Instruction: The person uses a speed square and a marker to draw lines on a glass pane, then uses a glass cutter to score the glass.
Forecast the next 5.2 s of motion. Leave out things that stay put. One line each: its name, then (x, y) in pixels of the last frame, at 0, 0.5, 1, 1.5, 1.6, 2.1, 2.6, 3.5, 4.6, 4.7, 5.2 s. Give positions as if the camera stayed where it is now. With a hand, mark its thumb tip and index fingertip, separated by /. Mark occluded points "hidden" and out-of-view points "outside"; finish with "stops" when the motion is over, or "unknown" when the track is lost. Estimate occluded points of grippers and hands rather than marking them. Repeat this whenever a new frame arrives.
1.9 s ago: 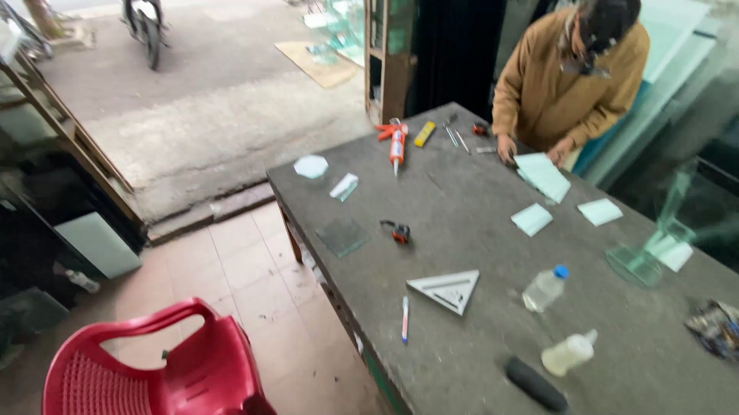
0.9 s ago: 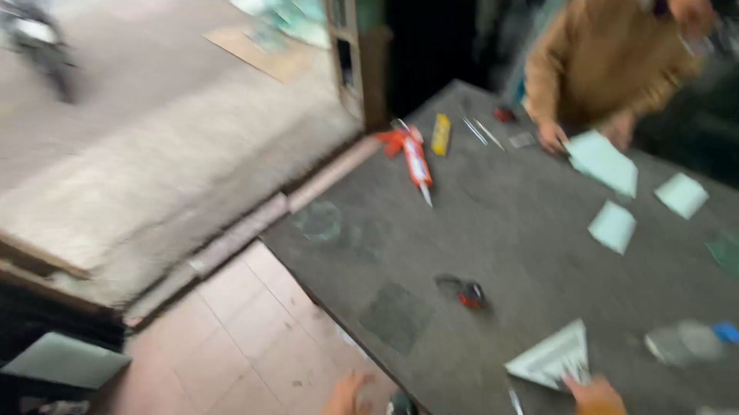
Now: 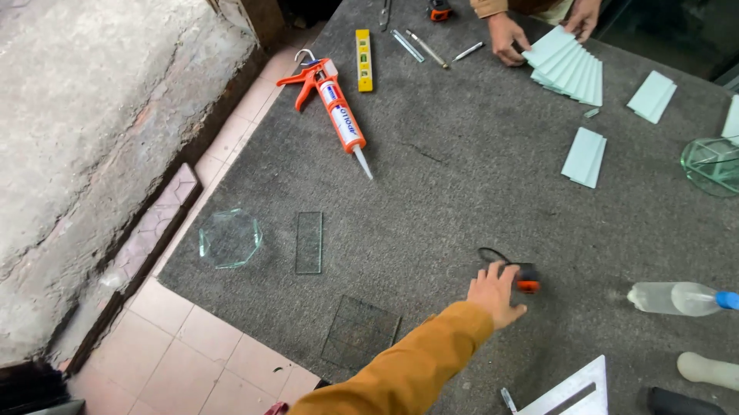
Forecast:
silver triangular speed square: (504, 387) (474, 365) (454, 386) (373, 359) (385, 356) (425, 345) (422, 340) stops
square clear glass pane: (360, 334) (368, 337) (414, 327) stops
pen-style glass cutter with brass end: hidden (557, 395) outside (421, 378) (414, 383) (447, 383) (453, 376) stops
orange and black tape measure: (525, 278) (548, 280) stops
left hand: (522, 311)/(514, 270) (352, 370)/(336, 317) (401, 360)/(398, 315) (358, 388)/(367, 328) (358, 386)/(366, 325) (400, 386)/(387, 336) (408, 390)/(395, 336) (405, 401)/(424, 330) stops

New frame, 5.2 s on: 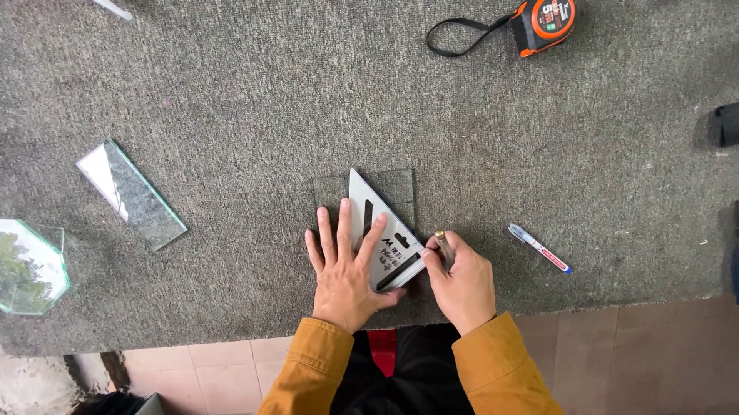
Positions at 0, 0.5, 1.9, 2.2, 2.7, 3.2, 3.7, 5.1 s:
pen-style glass cutter with brass end: (446, 249) (446, 248) (442, 245) (443, 243) (443, 244) (442, 245) (442, 246) (513, 236)
left hand: (401, 300)/(382, 213) (401, 298)/(383, 213) (398, 266)/(381, 215) (392, 259)/(375, 212) stops
right hand: (426, 254)/(430, 252) (426, 252)/(429, 252) (427, 249)/(430, 254) (428, 248)/(430, 255) (428, 249)/(429, 254) (428, 249)/(429, 253) (427, 249)/(428, 254) (539, 223)/(498, 226)

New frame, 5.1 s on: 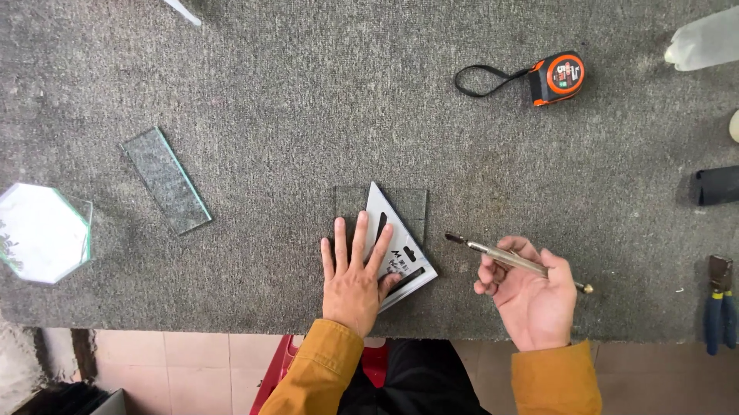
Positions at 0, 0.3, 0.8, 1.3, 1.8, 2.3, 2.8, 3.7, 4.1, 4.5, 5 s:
silver triangular speed square: (395, 254) (395, 249) (396, 247) (396, 245) (395, 245) (389, 243) (338, 280) (272, 300) (259, 300) (308, 269) (315, 260)
square clear glass pane: (380, 231) (380, 231) (380, 231) (380, 231) (380, 231) (380, 231) (380, 231) (361, 280) (319, 244) stops
pen-style glass cutter with brass end: (516, 261) (498, 243) (431, 227) (415, 233) (467, 308) (512, 320) (448, 274) (392, 299) (353, 274) (368, 289) (368, 277)
left hand: (400, 273)/(389, 225) (400, 274)/(390, 224) (400, 273)/(391, 221) (401, 271)/(392, 222) (401, 270)/(390, 222) (405, 301)/(397, 270) (325, 333)/(340, 329) (271, 357)/(283, 348) (254, 354)/(270, 347) (302, 322)/(319, 308) (320, 296)/(311, 264)
right hand: (540, 251)/(503, 250) (465, 229)/(459, 225) (398, 204)/(399, 205) (387, 203)/(394, 211) (442, 275)/(445, 285) (488, 296)/(479, 308) (437, 295)/(445, 284) (377, 330)/(403, 299) (324, 296)/(348, 283) (351, 295)/(352, 321) (348, 290)/(351, 317)

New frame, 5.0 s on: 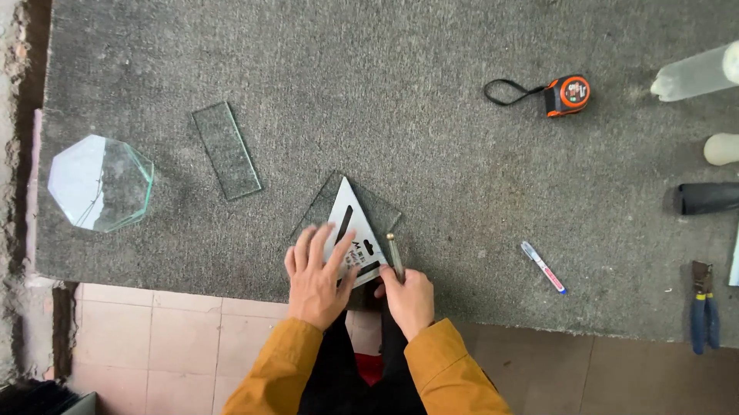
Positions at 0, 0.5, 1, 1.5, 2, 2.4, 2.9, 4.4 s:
pen-style glass cutter with brass end: (396, 256) (392, 260) (393, 261) (394, 263) (395, 263) (395, 264) (395, 264) (455, 224)
left hand: (356, 266)/(353, 233) (373, 255)/(354, 195) stops
right hand: (378, 267)/(377, 293) (373, 272)/(366, 292) (375, 272)/(363, 289) (379, 269)/(367, 288) (379, 269)/(367, 288) (379, 269)/(367, 287) (379, 268)/(367, 288) (427, 207)/(423, 202)

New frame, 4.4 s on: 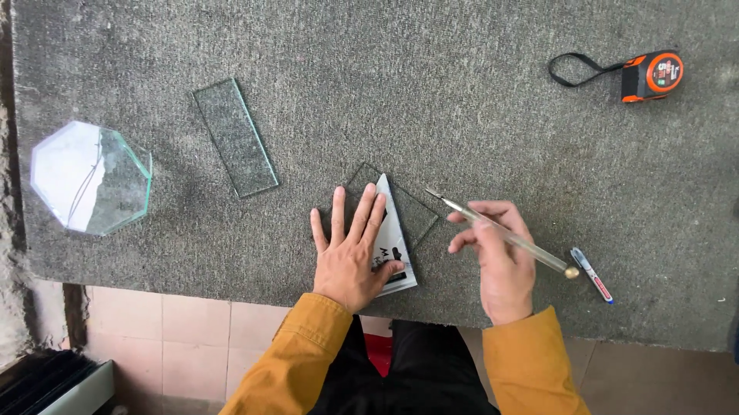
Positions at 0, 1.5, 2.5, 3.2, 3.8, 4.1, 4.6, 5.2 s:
silver triangular speed square: (387, 243) (388, 242) (388, 237) (443, 72) stops
square clear glass pane: (379, 221) (379, 221) (379, 221) (384, 226) (402, 238) (409, 286) (396, 315) (386, 328)
pen-style glass cutter with brass end: (503, 234) (440, 323) (507, 227) stops
blue-handled pliers: outside outside outside outside (738, 314) (652, 399) (368, 375) (351, 362)
left hand: (405, 266)/(382, 194) (407, 263)/(381, 197) (373, 294)/(402, 275) (383, 198)/(346, 157) (382, 265)/(392, 182) (399, 299)/(425, 227) (397, 291)/(421, 254) (386, 302)/(411, 268)
right hand: (477, 219)/(470, 210) (420, 286)/(422, 293) unknown

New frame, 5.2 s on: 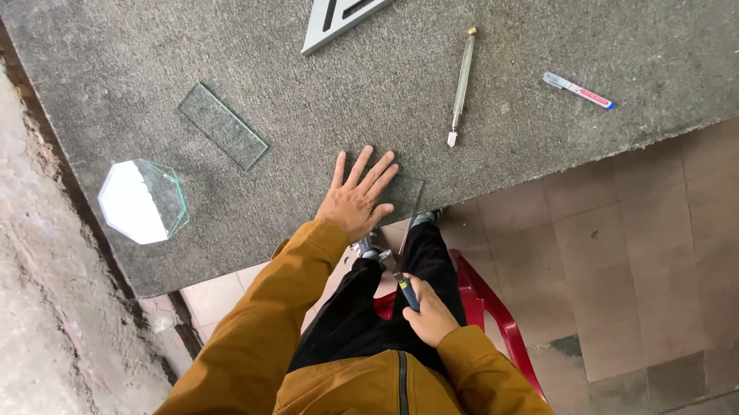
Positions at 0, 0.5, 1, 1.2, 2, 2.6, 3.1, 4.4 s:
square clear glass pane: (386, 211) (385, 213) (388, 213) (389, 213) (394, 201) (370, 200) (346, 206) (386, 188)
blue-handled pliers: (403, 284) (407, 272) (409, 272) (411, 274) (513, 278) (673, 176) (595, 258) (464, 271)
small triangular glass offcut: hidden hidden hidden hidden (509, 227) (698, 76) stops
right hand: (408, 308)/(404, 275) (411, 298)/(403, 271) (411, 295)/(413, 290) (412, 297)/(414, 290) (510, 301)/(509, 295) (653, 188)/(633, 181) (585, 270)/(571, 262) (474, 302)/(459, 278)

